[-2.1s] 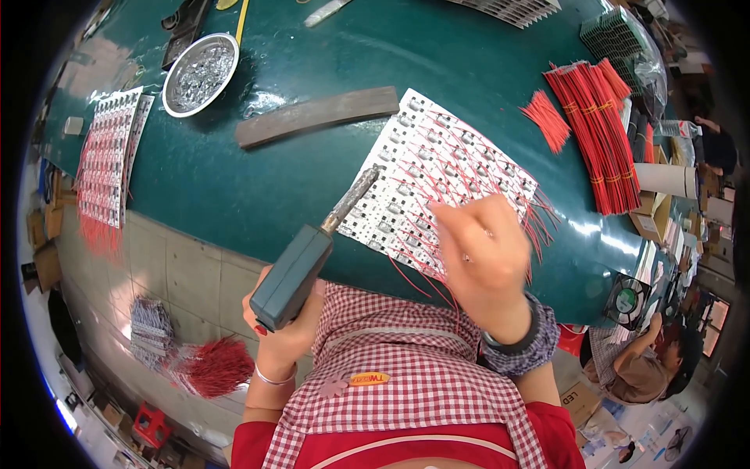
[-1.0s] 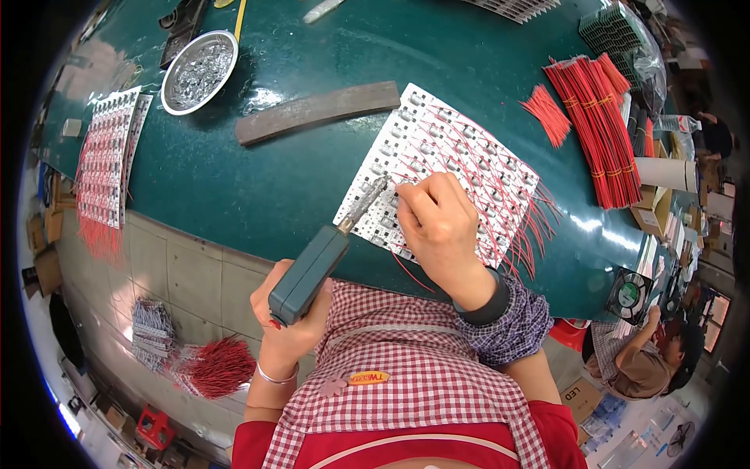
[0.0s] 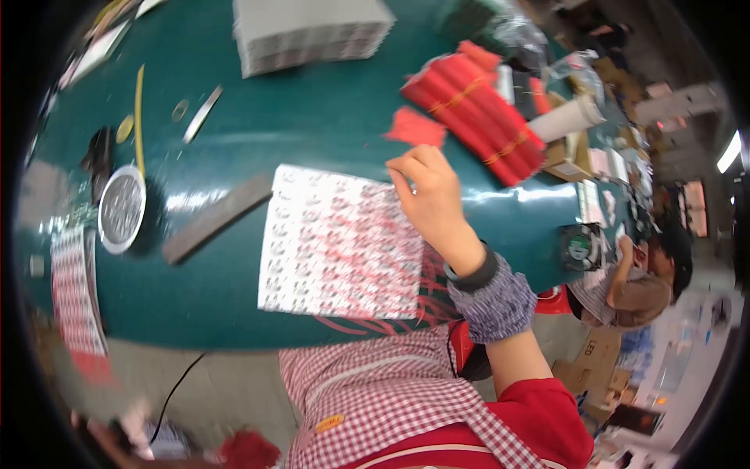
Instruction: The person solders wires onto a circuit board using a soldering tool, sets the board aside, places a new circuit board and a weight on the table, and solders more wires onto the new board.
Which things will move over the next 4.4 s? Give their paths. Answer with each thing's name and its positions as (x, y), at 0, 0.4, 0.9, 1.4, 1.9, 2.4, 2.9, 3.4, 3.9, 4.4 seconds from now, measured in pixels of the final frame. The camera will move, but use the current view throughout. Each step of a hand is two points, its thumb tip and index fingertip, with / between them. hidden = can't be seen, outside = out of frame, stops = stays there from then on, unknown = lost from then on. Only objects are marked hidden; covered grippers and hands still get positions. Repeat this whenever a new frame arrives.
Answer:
dark green soldering gun: (173, 360) (115, 354) (171, 335) (175, 327) (178, 330) (177, 329) (181, 333) (218, 350) (248, 358) (250, 356)
left hand: (108, 402)/(88, 397) (154, 354)/(128, 352) (203, 342)/(191, 335) (202, 338)/(184, 327) (205, 340)/(184, 329) (204, 339)/(183, 330) (212, 347)/(188, 332) (252, 367)/(220, 341) (270, 370)/(254, 358) (270, 366)/(256, 355)
right hand: (392, 178)/(394, 172) (396, 143)/(399, 140) (400, 138)/(399, 130) (384, 144)/(384, 137) (402, 140)/(400, 128) (402, 138)/(400, 132) (388, 155)/(389, 153) (335, 261)/(318, 258) (310, 280)/(297, 275) (321, 270)/(303, 265)

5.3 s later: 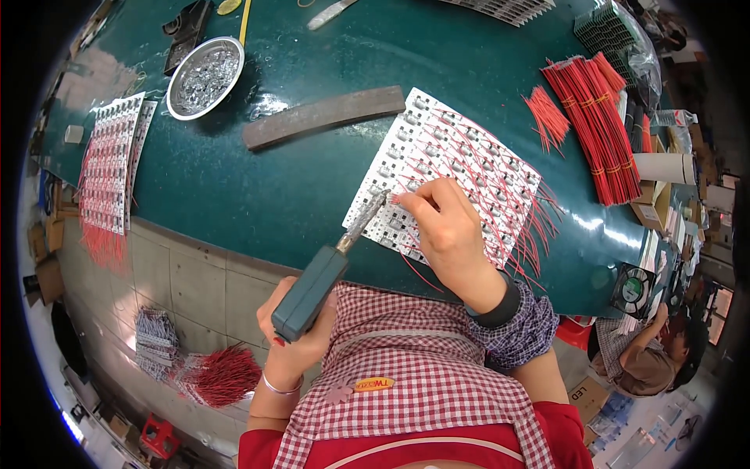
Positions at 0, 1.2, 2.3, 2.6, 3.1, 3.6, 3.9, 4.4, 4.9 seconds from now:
dark green soldering gun: (318, 281) (313, 288) (304, 298) (306, 304) (316, 302) (308, 307) stops
left hand: (330, 298)/(322, 287) (325, 308)/(317, 290) (321, 315)/(311, 297) (321, 319)/(311, 303) (326, 316)/(318, 307) (324, 322)/(314, 309) (323, 323)/(313, 309) (324, 322)/(316, 311) (323, 324)/(315, 315)
right hand: (420, 213)/(405, 198) (406, 219)/(401, 209) (407, 218)/(401, 210) (405, 222)/(399, 216) (407, 222)/(395, 214) (408, 224)/(398, 215) (407, 227)/(401, 219) (400, 232)/(392, 227) (398, 237)/(393, 227)

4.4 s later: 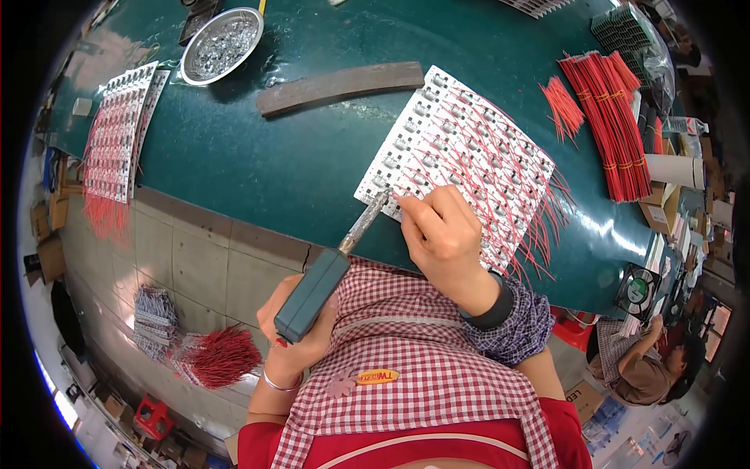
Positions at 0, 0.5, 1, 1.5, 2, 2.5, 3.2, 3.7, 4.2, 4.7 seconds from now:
dark green soldering gun: (319, 283) (317, 283) (305, 291) (301, 291) (274, 274) (295, 284) (316, 288) (307, 295) (291, 292) (291, 282)
left hand: (328, 299)/(321, 287) (326, 301)/(319, 291) (321, 310)/(312, 296) (322, 307)/(311, 292) (288, 285)/(277, 268) (311, 300)/(298, 289) (330, 306)/(321, 294) (325, 311)/(318, 303) (314, 306)/(302, 292) (314, 299)/(300, 284)
right hand: (412, 210)/(404, 202) (409, 214)/(406, 203) (410, 210)/(408, 203) (404, 204)/(405, 202) (409, 206)/(411, 198) (416, 212)/(410, 204) (410, 209)/(406, 205) (408, 211)/(406, 205) (428, 211)/(427, 204) (548, 120)/(552, 118)

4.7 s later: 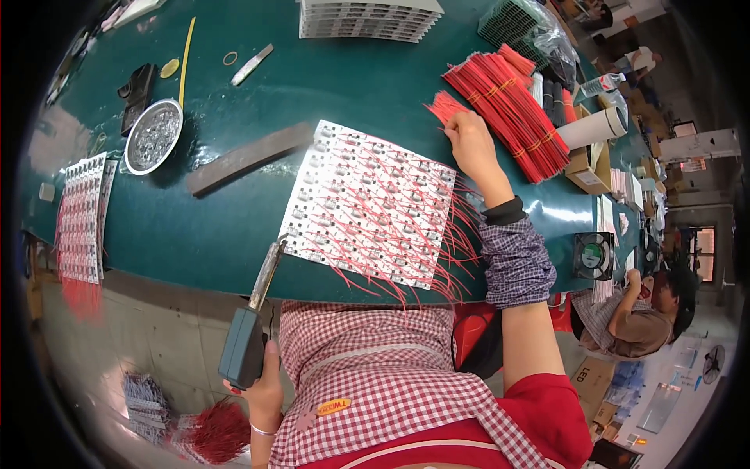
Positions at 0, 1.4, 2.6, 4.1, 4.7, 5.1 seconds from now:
dark green soldering gun: (247, 334) (269, 338) (229, 339) (162, 349) (175, 340) (180, 337)
white circuit board with red wires: (369, 205) (369, 205) (355, 212) (78, 213) stops
white circuit board without wires: outside outside outside outside outside (397, 32)
left hand: (270, 345)/(256, 334) (282, 351)/(274, 346) (254, 344)/(234, 334) (178, 340)/(164, 338) (193, 333)/(180, 330) (202, 329)/(187, 323)
right hand: (447, 132)/(450, 129) (319, 263)/(317, 259) (400, 183)/(404, 153) (354, 19)/(349, 0) outside outside

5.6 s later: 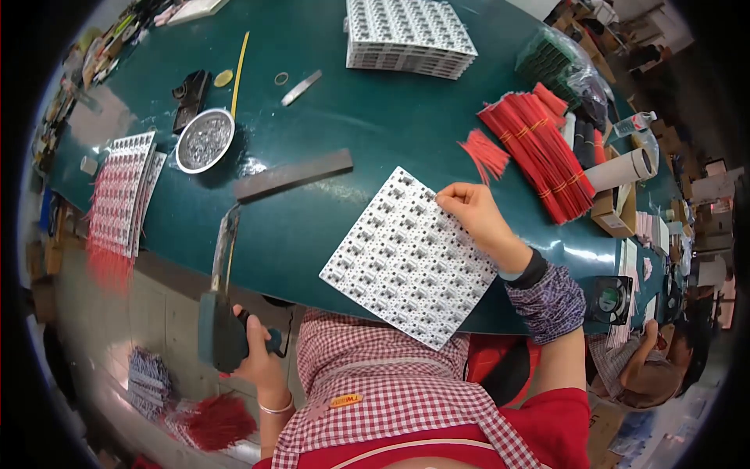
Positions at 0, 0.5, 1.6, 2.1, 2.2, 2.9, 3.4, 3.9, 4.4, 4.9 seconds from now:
dark green soldering gun: (221, 317) (227, 311) (225, 294) (225, 288) (224, 285) (196, 279) (179, 285) (197, 282) (282, 263) (285, 255)
white circuit board without wires: (410, 258) (399, 262) (430, 253) (432, 248) (432, 250) (397, 256) (397, 256) (397, 256) (395, 252) (357, 231)
dark metal weight bar: (293, 175) (293, 175) (293, 175) (293, 175) (293, 175) (293, 175) (289, 180) (361, 210) (387, 182) (387, 182)
left hand: (249, 318)/(233, 308) (254, 309)/(241, 299) (257, 294)/(248, 283) (249, 288)/(241, 278) (248, 287)/(241, 277) (222, 281)/(216, 284) (208, 294)/(205, 298) (229, 280)/(220, 280) (315, 282)/(297, 261) (320, 274)/(303, 249)
right hand: (437, 200)/(435, 204) (450, 246)/(442, 229) (447, 284)/(452, 257) (399, 286)/(391, 253) (391, 283)/(387, 248) (330, 227)/(323, 178) (290, 191)/(282, 179) (336, 230)/(324, 221) (380, 307)/(368, 267) (336, 278)/(320, 244)

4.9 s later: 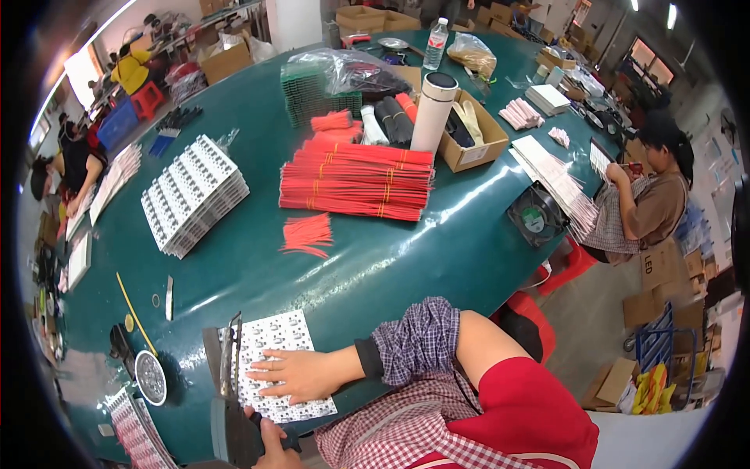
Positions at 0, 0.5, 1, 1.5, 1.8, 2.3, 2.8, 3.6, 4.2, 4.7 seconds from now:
dark green soldering gun: (233, 423) (220, 406) (189, 420) (209, 399) (210, 386) (130, 368) (148, 388) (200, 427) (215, 435) (218, 443)
left hand: (263, 420)/(242, 411) (247, 405)/(229, 398) (227, 417)/(208, 411) (240, 401)/(225, 395) (237, 396)/(222, 391) (212, 407)/(205, 407) (220, 433)/(213, 432) (236, 434)/(231, 431) (249, 436)/(230, 430) (250, 442)/(230, 437)
right hand: (293, 405)/(262, 392) (290, 406)/(260, 393) (317, 250)/(304, 228) (311, 248)/(306, 235) (304, 252)/(304, 243) (299, 250)/(299, 242) (296, 250)/(297, 245) (302, 244)/(299, 240) (304, 240)/(299, 236) (306, 259)/(305, 255)

